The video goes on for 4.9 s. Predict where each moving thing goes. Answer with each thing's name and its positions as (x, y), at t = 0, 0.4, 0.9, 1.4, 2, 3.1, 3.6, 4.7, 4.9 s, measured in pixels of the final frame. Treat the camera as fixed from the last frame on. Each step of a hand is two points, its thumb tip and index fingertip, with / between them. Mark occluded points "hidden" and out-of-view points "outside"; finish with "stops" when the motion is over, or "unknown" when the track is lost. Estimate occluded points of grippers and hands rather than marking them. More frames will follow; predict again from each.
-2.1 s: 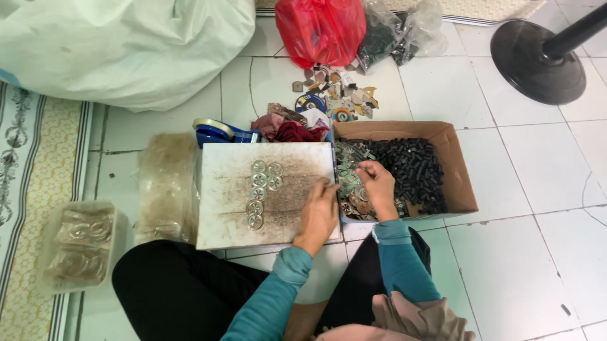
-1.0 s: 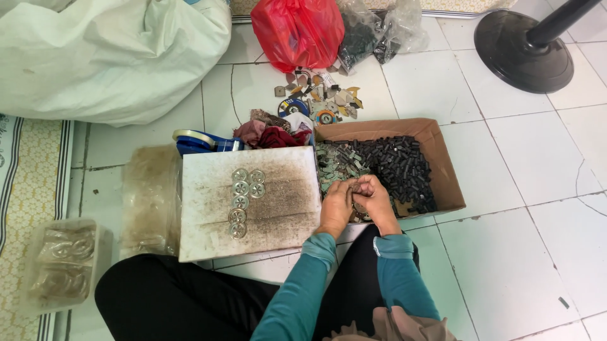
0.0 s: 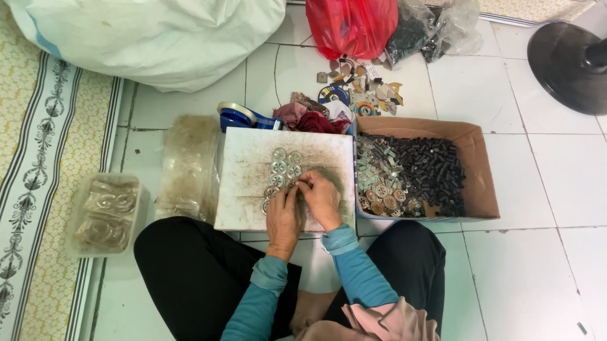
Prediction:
silver metal disc: hidden hidden hidden hidden (388, 182) (313, 198) (298, 204) stops
left hand: (296, 199)/(299, 187) (323, 198)/(325, 185) (382, 207)/(381, 195) (381, 205)/(380, 191) (391, 185)/(391, 178) (325, 206)/(326, 192) (387, 215)/(384, 191) (390, 197)/(391, 189) (390, 194)/(390, 192)
right hand: (298, 183)/(300, 181) (333, 178)/(334, 173) (395, 195)/(392, 183) (394, 195)/(392, 192) (395, 186)/(395, 184) (325, 189)/(326, 185) (397, 203)/(390, 195) (396, 193)/(399, 191) (396, 192)/(399, 188)

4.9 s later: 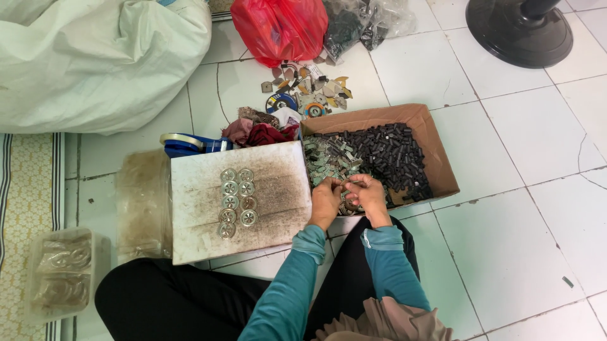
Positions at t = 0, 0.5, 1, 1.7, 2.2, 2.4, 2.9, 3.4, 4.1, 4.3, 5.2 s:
rusty metal disc: (343, 188) (348, 185) (347, 183) (328, 196) (238, 227) (233, 230) stops
small clear plastic bag: hidden hidden hidden hidden hidden hidden hidden (131, 189) (125, 193) (123, 195) (223, 240)
left hand: (340, 188)/(340, 186) (348, 191)/(345, 186) (348, 192)/(347, 185) (324, 204)/(325, 200) (229, 236)/(223, 229) (228, 237)/(223, 231) (171, 239)/(170, 231) (125, 231)/(114, 222) (106, 218)/(102, 218) (100, 217)/(99, 219) (187, 282)/(189, 275)
right hand: (347, 184)/(351, 180) (351, 181)/(352, 174) (349, 183)/(350, 173) (333, 193)/(335, 185) (243, 226)/(242, 217) (239, 226)/(239, 219) (207, 233)/(205, 228) (154, 238)/(150, 235) (136, 233)/(131, 230) (135, 229)/(124, 222) (264, 220)/(257, 207)

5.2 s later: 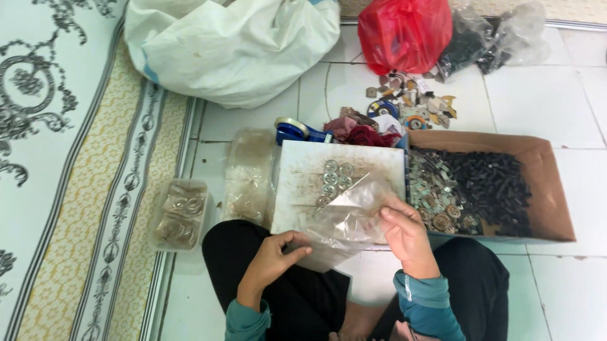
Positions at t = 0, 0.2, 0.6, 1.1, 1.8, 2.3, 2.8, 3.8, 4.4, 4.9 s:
silver metal disc: (345, 203) (345, 203) (345, 203) (345, 203) (345, 203) (345, 203) (345, 203) (342, 203) (349, 202) (344, 188)
rusty metal disc: (341, 216) (341, 216) (341, 216) (341, 216) (341, 216) (340, 213) (366, 204) hidden hidden hidden
small clear plastic bag: (343, 223) (361, 227) (354, 215) (358, 213) (343, 229) (300, 220) (327, 216) (314, 204) (320, 203) (324, 195)
left hand: (309, 252)/(308, 247) (315, 268)/(317, 264) (335, 237)/(331, 244) (361, 241)/(338, 246) (325, 250)/(344, 238) (274, 231)/(285, 207) (308, 231)/(320, 205) (294, 215)/(302, 190) (296, 212)/(311, 183) (301, 197)/(309, 172)
right hand: (388, 213)/(382, 200) (413, 207)/(408, 185) (419, 206)/(422, 194) (375, 251)/(377, 245) (369, 226)/(367, 221) (342, 219)/(341, 204) (370, 211)/(374, 199) (344, 212)/(345, 192) (345, 210)/(349, 198) (349, 190)/(345, 180)

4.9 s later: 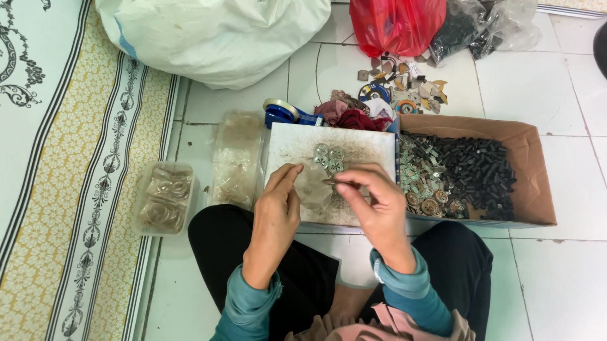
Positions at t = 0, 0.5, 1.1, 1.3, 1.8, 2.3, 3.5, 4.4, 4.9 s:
silver metal disc: (320, 190) (320, 190) (320, 190) (320, 190) (320, 190) (320, 190) (358, 168) hidden hidden
silver metal disc: (315, 202) (315, 202) (319, 201) (333, 196) (366, 172) hidden hidden hidden hidden
small clear plastic bag: (313, 189) (305, 170) (304, 175) (300, 179) (306, 180) (306, 165) (322, 181) (322, 191) (317, 187)
left hand: (289, 191)/(298, 165) (282, 176)/(295, 142) (278, 183)/(289, 152) (277, 183)/(284, 157) (289, 182)/(295, 155) (283, 174)/(293, 141) (301, 186)/(312, 156) (299, 208)/(307, 168) (301, 193)/(308, 164)
right hand: (340, 184)/(335, 174) (331, 183)/(331, 177) (315, 207)/(323, 201) (328, 203)/(335, 197) (367, 175)/(377, 171) (339, 162)/(338, 153) (364, 172)/(363, 164) (356, 173)/(354, 160) (345, 184)/(348, 174)

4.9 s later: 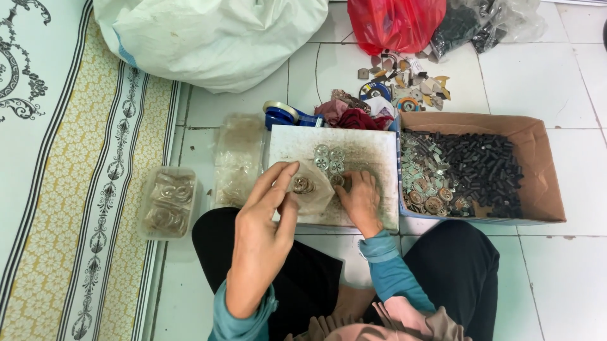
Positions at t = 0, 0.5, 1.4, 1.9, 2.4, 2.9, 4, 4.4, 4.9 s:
silver metal disc: hidden hidden (321, 175) (335, 175) (338, 161) hidden hidden hidden hidden
silver metal disc: (337, 167) (337, 167) hidden hidden hidden (338, 166) (382, 160) hidden hidden
rusty metal disc: (337, 180) (355, 161) hidden hidden hidden hidden hidden hidden hidden
small clear plastic bag: (308, 189) (321, 190) (309, 182) (311, 185) (317, 182) (316, 181) (337, 177) (330, 179) (327, 176)
left hand: (293, 196)/(299, 166) (303, 195)/(311, 167) (291, 192)/(296, 164) (291, 191)/(296, 161) (298, 185)/(303, 156) (298, 188)/(302, 160) (322, 187)/(325, 155) (314, 182)/(314, 148) (310, 179)/(310, 149)
right hand: (342, 183)/(345, 173) (361, 167)/(366, 160) (331, 185)/(323, 167) (335, 181)/(339, 171) (334, 166)/(336, 156) (340, 172)/(347, 160) (386, 166)/(396, 159) (364, 149)/(364, 141) (342, 159)/(349, 147)

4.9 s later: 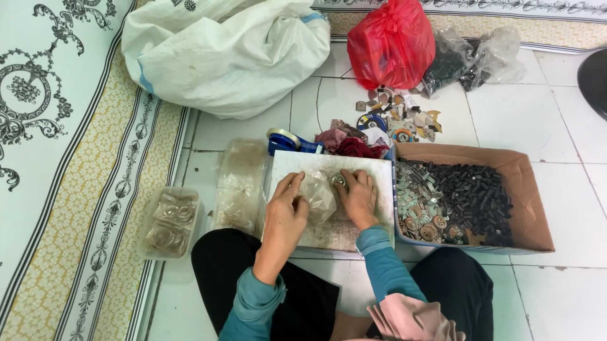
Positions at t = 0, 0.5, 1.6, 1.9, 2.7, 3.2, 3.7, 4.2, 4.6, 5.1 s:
silver metal disc: (318, 175) (318, 175) (318, 175) (318, 175) hidden hidden hidden (329, 175) (335, 175) (331, 180)
silver metal disc: hidden hidden hidden (328, 189) (348, 169) hidden hidden hidden hidden hidden
small clear plastic bag: (317, 197) (323, 192) (326, 186) (314, 194) (318, 188) (320, 184) (312, 194) (320, 195) (324, 197) (324, 202)
left hand: (301, 199)/(302, 172) (307, 194)/(309, 164) (309, 195)/(318, 173) (298, 197)/(299, 170) (306, 197)/(307, 164) (303, 194)/(306, 161) (297, 194)/(299, 169) (304, 198)/(309, 171) stops
right hand: (335, 183)/(342, 172) (345, 184)/(347, 178) (345, 169)/(343, 163) (324, 192)/(329, 181) (360, 168)/(361, 166) (336, 168)/(334, 158) (323, 186)/(322, 174) (323, 185)/(327, 174) (329, 180)/(333, 172) (335, 183)/(339, 174)

